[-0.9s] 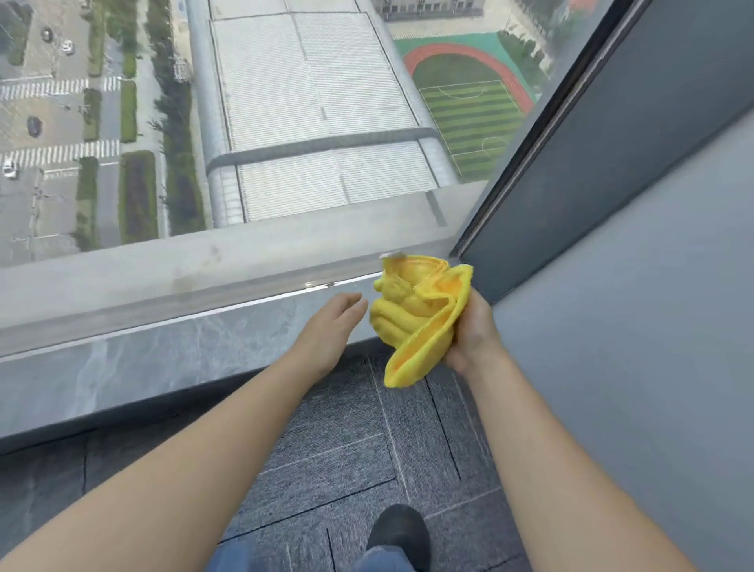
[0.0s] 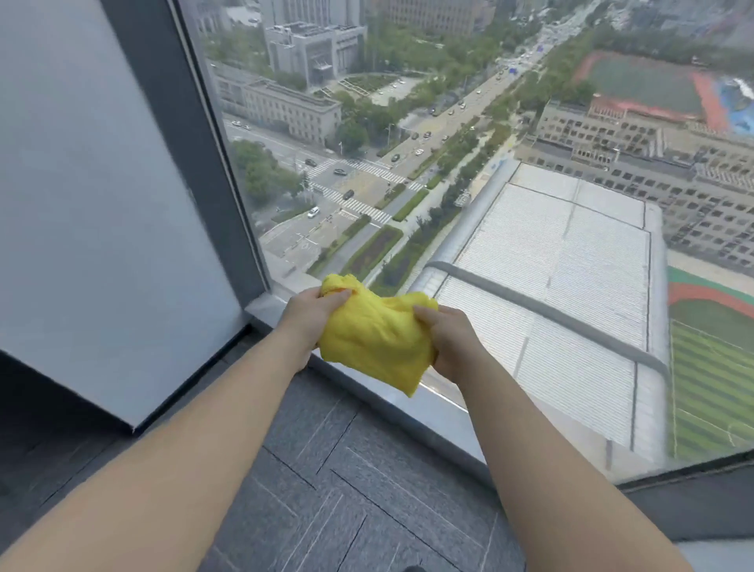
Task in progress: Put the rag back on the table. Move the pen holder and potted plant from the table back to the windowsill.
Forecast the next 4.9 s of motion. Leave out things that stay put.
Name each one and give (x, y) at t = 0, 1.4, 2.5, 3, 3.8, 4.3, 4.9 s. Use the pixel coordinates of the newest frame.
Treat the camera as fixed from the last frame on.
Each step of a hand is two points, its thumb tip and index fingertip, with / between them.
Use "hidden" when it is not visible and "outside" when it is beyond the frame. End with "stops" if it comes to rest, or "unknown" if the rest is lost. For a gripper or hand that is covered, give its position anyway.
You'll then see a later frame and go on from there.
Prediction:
yellow rag: (377, 334) hidden outside outside outside stops

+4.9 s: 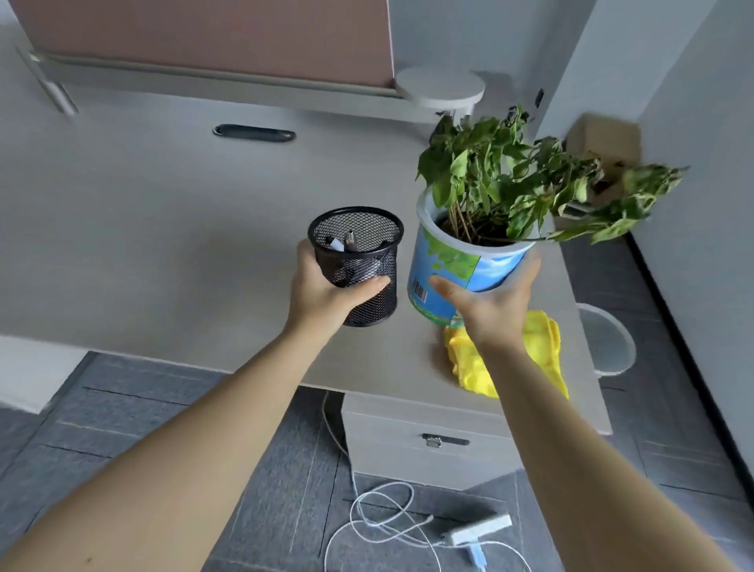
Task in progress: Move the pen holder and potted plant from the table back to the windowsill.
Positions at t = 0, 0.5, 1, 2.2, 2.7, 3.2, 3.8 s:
black mesh pen holder: (357, 264) outside hidden hidden hidden outside outside
green plant in blue pot: (471, 251) outside hidden hidden hidden outside outside
left hand: (388, 280)/(345, 241) outside unknown
right hand: (430, 282)/(493, 240) outside unknown

